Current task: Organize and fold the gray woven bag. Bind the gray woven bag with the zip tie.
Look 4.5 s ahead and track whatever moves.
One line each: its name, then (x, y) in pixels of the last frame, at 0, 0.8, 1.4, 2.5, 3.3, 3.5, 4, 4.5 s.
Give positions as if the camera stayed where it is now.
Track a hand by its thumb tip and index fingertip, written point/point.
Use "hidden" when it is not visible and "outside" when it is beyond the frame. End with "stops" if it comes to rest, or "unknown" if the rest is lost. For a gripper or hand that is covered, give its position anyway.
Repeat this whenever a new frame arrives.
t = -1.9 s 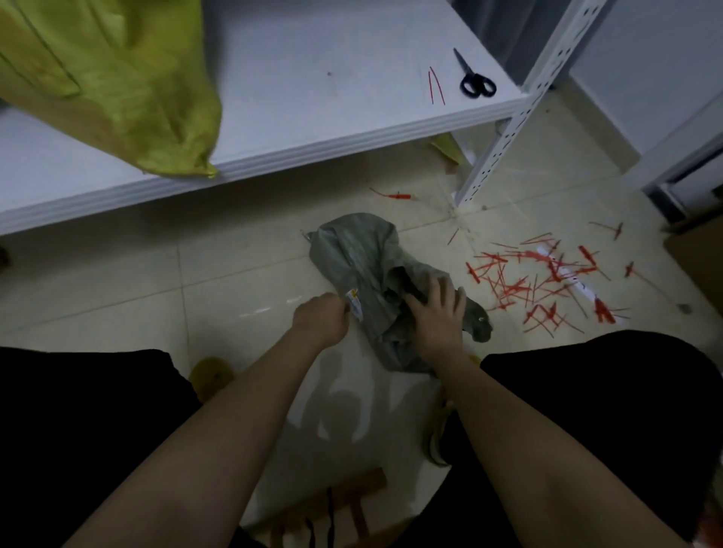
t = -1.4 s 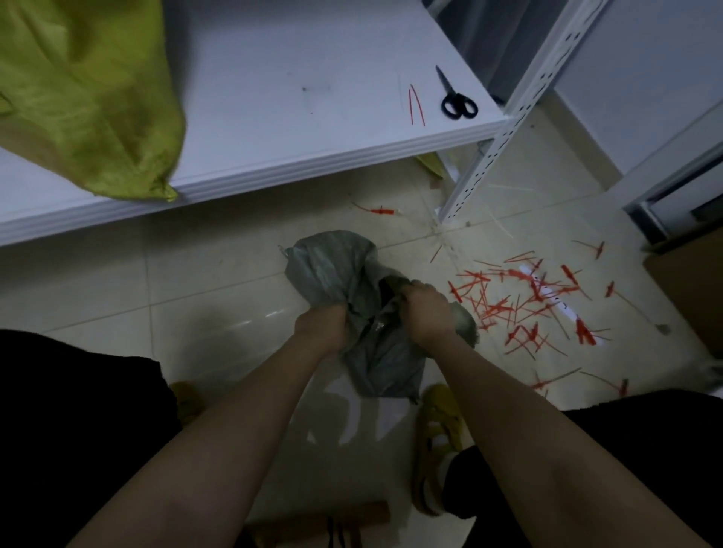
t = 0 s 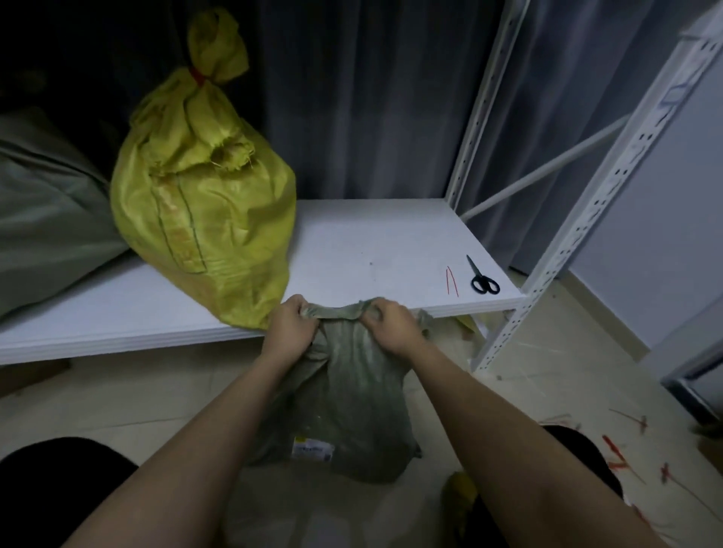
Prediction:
small gray woven bag: (342, 395) (379, 421) (353, 442) (389, 419) (387, 408) (384, 404) (384, 400) (383, 417)
white zip tie: hidden hidden hidden (441, 265) hidden hidden hidden (395, 320)
left hand: (310, 316)/(304, 318) (365, 335)/(370, 333) (338, 393)/(333, 361) (391, 381)/(387, 375) (389, 378)/(382, 379) (390, 375)/(385, 376) (389, 372)/(384, 372) (370, 383)/(377, 368)
right hand: (361, 312)/(367, 312) (388, 367)/(440, 320) (347, 393)/(350, 382) (404, 362)/(405, 354) (440, 264)/(444, 265) (441, 262)/(446, 257) (413, 262)/(417, 265) (400, 333)/(400, 337)

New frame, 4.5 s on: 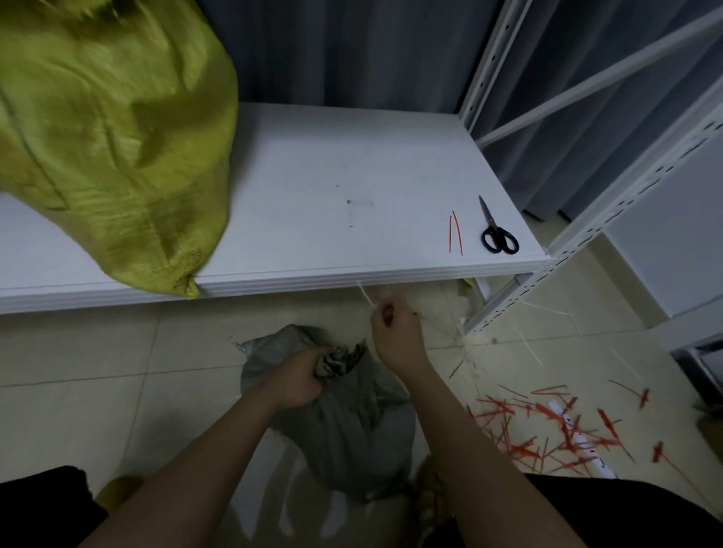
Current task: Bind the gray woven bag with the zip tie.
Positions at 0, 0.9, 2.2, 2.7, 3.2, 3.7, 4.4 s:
small gray woven bag: (345, 418) (288, 498) (317, 487) (302, 480) (315, 479) (303, 479) (303, 451)
white zip tie: (368, 297) (324, 403) (351, 373) (356, 380) (321, 373) hidden hidden
left hand: (330, 373)/(343, 350) (292, 422)/(300, 389) (291, 402)/(297, 374) (284, 396)/(286, 366) (310, 404)/(313, 386) (335, 382)/(323, 397) (336, 452)/(320, 401)
right hand: (377, 309)/(376, 315) (310, 424)/(311, 421) (342, 379)/(327, 370) (336, 372)/(328, 381) (313, 389)/(302, 396) (274, 429)/(311, 365) (284, 412)/(300, 381)

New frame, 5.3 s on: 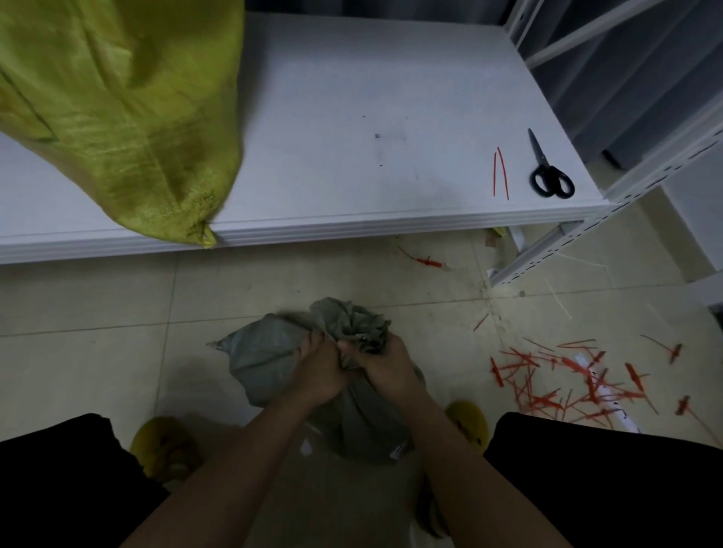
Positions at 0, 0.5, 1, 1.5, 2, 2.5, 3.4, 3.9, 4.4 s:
small gray woven bag: (345, 395) (352, 397) (354, 406) (361, 456) (362, 484) (362, 467) (352, 457) (303, 493) (293, 452)
left hand: (368, 363)/(349, 337) (360, 349)/(358, 345) (358, 338)/(354, 316) (367, 391)/(339, 332) (346, 371)/(322, 342) (379, 297)/(331, 263) (350, 225)/(299, 203) (401, 224)/(368, 253) (376, 241)/(336, 268)
right hand: (340, 344)/(350, 325) (359, 361)/(361, 339) (391, 333)/(373, 340) (390, 346)/(373, 354) (378, 336)/(370, 356) (373, 300)/(367, 314) (397, 270)/(389, 277) (324, 295)/(327, 278) (320, 324)/(306, 290)

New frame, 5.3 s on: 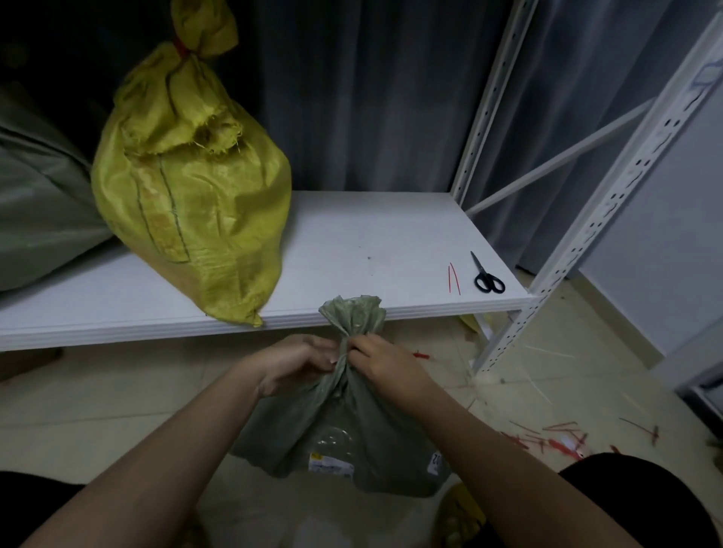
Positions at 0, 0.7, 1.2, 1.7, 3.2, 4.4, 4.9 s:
small gray woven bag: (341, 418) (347, 445) (346, 443) (350, 441) (352, 445) (347, 444) (351, 450)
white zip tie: hidden (342, 372) (352, 395) (354, 400) (353, 402) (351, 404) (353, 410)
left hand: (333, 368)/(350, 354) (345, 382)/(342, 374) (350, 399)/(351, 394) (350, 400)/(354, 396) (350, 395)/(355, 394) (349, 399)/(353, 399) (352, 402)/(355, 403)
right hand: (355, 374)/(350, 360) (347, 378)/(345, 373) (357, 397)/(357, 400) (354, 401)/(355, 406) (356, 397)/(354, 406) (352, 400)/(353, 409) (355, 403)/(357, 411)

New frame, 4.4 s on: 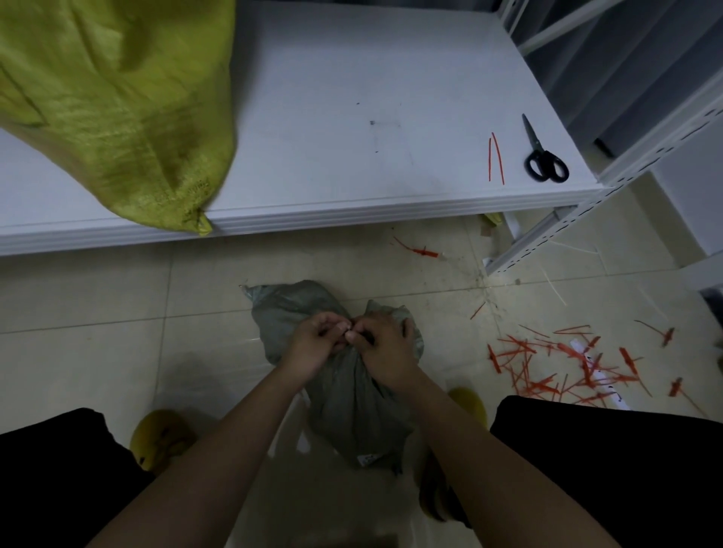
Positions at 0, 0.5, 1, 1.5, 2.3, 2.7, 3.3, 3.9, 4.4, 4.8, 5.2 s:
small gray woven bag: (342, 379) (347, 385) (345, 386) (347, 388) (343, 391) (339, 392) (333, 385) (335, 363) (330, 393) (336, 374) (336, 376)
white zip tie: (347, 331) (350, 338) (354, 343) (353, 347) (349, 351) hidden hidden hidden (348, 353) (352, 349) (344, 351)
left hand: (344, 324)/(349, 326) (348, 329)/(352, 331) (343, 331)/(349, 336) (340, 341)/(349, 348) (337, 346)/(343, 352) (336, 341)/(341, 348) (325, 334)/(332, 340) (365, 308)/(295, 254) (347, 313)/(348, 313) (336, 304)/(336, 298) (321, 307)/(319, 301)
right hand: (348, 327)/(350, 336) (352, 330)/(355, 336) (359, 352)/(356, 336) (365, 345)/(365, 348) (350, 356)/(352, 353) (340, 349)/(345, 356) (338, 337)/(336, 341) (350, 334)/(343, 336) (355, 350)/(357, 357) (364, 342)/(366, 349) (366, 345)/(362, 356)

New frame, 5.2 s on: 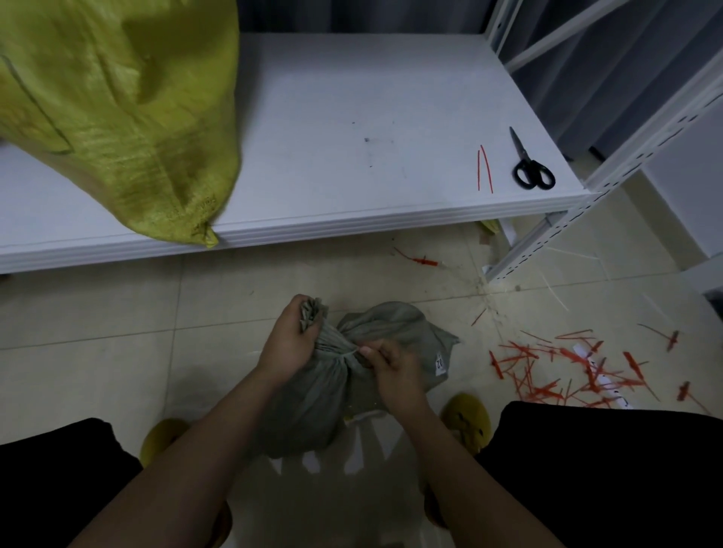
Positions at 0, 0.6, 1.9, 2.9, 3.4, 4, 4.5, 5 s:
small gray woven bag: (336, 379) (338, 382) (330, 403) (338, 419) (331, 413) (326, 417) (322, 416) (336, 389)
white zip tie: (343, 354) (349, 352) (337, 362) (345, 352) (335, 353) (336, 352) (341, 349) (358, 341)
left hand: (321, 312)/(319, 307) (319, 324)/(326, 308) (352, 343)/(328, 347) (329, 335)/(330, 323) (334, 337)/(331, 329) (333, 331)/(322, 317) (336, 331)/(332, 318) (369, 327)/(337, 303)
right hand: (364, 348)/(360, 358) (379, 336)/(377, 347) (347, 354)/(347, 362) (372, 347)/(370, 360) (338, 351)/(338, 352) (349, 359)/(355, 369) (361, 350)/(361, 355) (361, 342)/(362, 351)

